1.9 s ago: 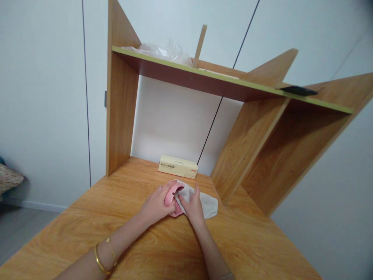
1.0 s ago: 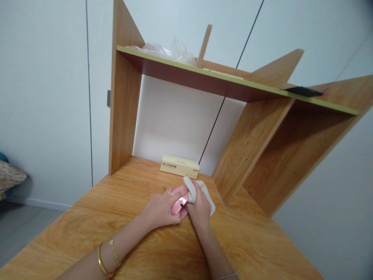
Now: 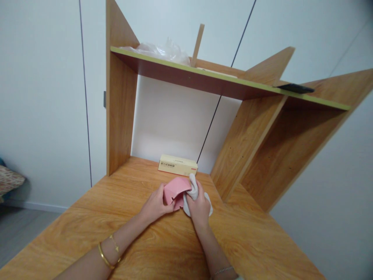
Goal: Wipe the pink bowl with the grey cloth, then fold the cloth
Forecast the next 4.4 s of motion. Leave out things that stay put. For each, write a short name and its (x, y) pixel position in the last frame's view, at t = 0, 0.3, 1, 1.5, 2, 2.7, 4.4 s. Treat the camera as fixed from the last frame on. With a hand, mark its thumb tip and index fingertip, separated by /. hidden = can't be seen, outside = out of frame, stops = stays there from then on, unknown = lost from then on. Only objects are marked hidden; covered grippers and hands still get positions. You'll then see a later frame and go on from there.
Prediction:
grey cloth: (194, 194) (194, 196) (195, 198) (186, 204) (194, 199) (194, 201) (187, 204)
left hand: (175, 203)/(170, 192) (173, 204)/(169, 196) (176, 202)/(172, 186) (175, 201)/(171, 186) (172, 203)/(171, 189) (177, 200)/(169, 178) (178, 205)/(173, 184)
right hand: (188, 192)/(196, 181) (187, 193)/(193, 183) (187, 196)/(190, 180) (186, 192)/(188, 184) (187, 195)/(191, 182) (188, 193)/(189, 183) (188, 189)/(185, 190)

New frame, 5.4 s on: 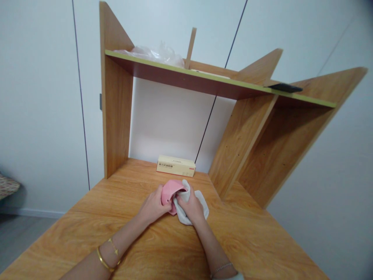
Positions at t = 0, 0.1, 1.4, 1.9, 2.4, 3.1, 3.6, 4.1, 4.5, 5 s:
left hand: (169, 202)/(168, 194) (169, 201)/(168, 193) (173, 204)/(170, 185) (170, 205)/(169, 184) (174, 199)/(168, 179) (167, 197)/(163, 189) (170, 201)/(166, 192) (175, 199)/(167, 179) (174, 201)/(169, 189) (169, 201)/(165, 193)
right hand: (179, 196)/(186, 184) (179, 197)/(186, 184) (185, 193)/(189, 180) (186, 195)/(190, 181) (185, 193)/(185, 184) (184, 191)/(194, 178) (184, 193)/(192, 178) (187, 193)/(188, 184) (184, 191)/(186, 185) (182, 191)/(188, 181)

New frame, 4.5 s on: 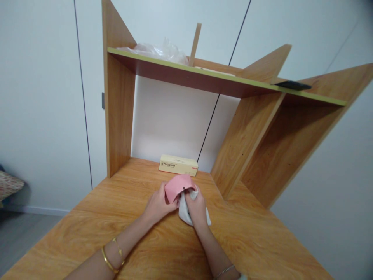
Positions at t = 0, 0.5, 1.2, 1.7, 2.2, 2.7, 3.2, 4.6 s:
grey cloth: (188, 207) (190, 203) (192, 197) (194, 201) (188, 206) (188, 207) (193, 201) (188, 207)
right hand: (188, 191)/(189, 185) (185, 191)/(191, 181) (189, 193)/(193, 180) (189, 194)/(192, 181) (186, 191)/(192, 180) (183, 193)/(192, 179) (190, 192)/(195, 177) (183, 193)/(194, 181)

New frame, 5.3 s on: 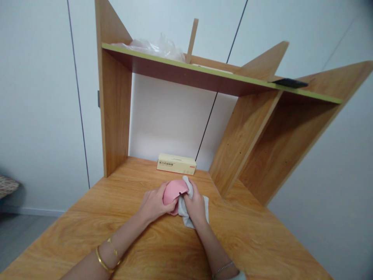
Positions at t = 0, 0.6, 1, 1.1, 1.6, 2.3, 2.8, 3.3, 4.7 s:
grey cloth: (189, 205) (185, 208) (187, 208) (186, 209) (192, 207) (187, 213) (189, 212) (190, 209) (192, 212)
left hand: (175, 200)/(170, 183) (175, 202)/(170, 181) (174, 205)/(170, 182) (174, 206)/(170, 182) (176, 209)/(174, 187) (173, 201)/(169, 179) (172, 204)/(171, 181) (173, 199)/(171, 177) (171, 202)/(171, 182)

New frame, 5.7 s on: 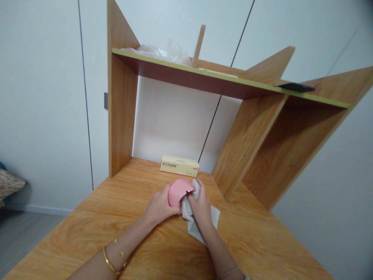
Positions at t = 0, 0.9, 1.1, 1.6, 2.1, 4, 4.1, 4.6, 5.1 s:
pink bowl: (180, 194) (181, 189) (182, 187) (174, 192) (172, 182) (211, 195) (211, 195) stops
grey cloth: (195, 215) (195, 213) (191, 218) (191, 215) (184, 223) (173, 216) (172, 215) (168, 212) (165, 211)
left hand: (179, 206)/(175, 184) (179, 198)/(171, 177) (180, 199)/(175, 182) (168, 190)/(167, 187) (163, 180)/(164, 187) (167, 189)/(169, 186) (165, 187)/(167, 184) (146, 181)/(147, 177) (137, 180)/(133, 173)
right hand: (190, 192)/(195, 180) (194, 193)/(197, 181) (191, 192)/(193, 182) (193, 189)/(198, 184) (194, 205)/(196, 211) (220, 192)/(216, 199) (220, 192)/(219, 197) (220, 189)/(224, 183) (216, 191)/(217, 187)

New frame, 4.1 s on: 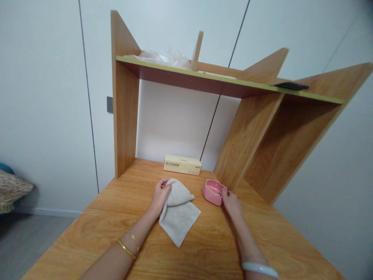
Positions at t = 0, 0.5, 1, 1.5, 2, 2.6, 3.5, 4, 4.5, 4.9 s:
grey cloth: (178, 212) (174, 208) (171, 208) (166, 203) (175, 216) (180, 228) (186, 227) stops
left hand: (170, 186)/(172, 183) (152, 180)/(152, 176) (143, 179)/(139, 173) (180, 218)/(185, 211) (206, 238)/(211, 221) (165, 192)/(158, 197) (161, 192)/(163, 189) (163, 196)/(163, 190) (159, 190)/(160, 185) (156, 192)/(159, 188)
right hand: (223, 188)/(222, 193) (223, 186)/(226, 180) (219, 187)/(220, 184) (219, 187)/(220, 184) (221, 188)/(221, 183) (215, 221)/(220, 232) (221, 228)/(225, 218) (222, 227)/(224, 218) (222, 227)/(223, 227) (225, 227)/(225, 225)

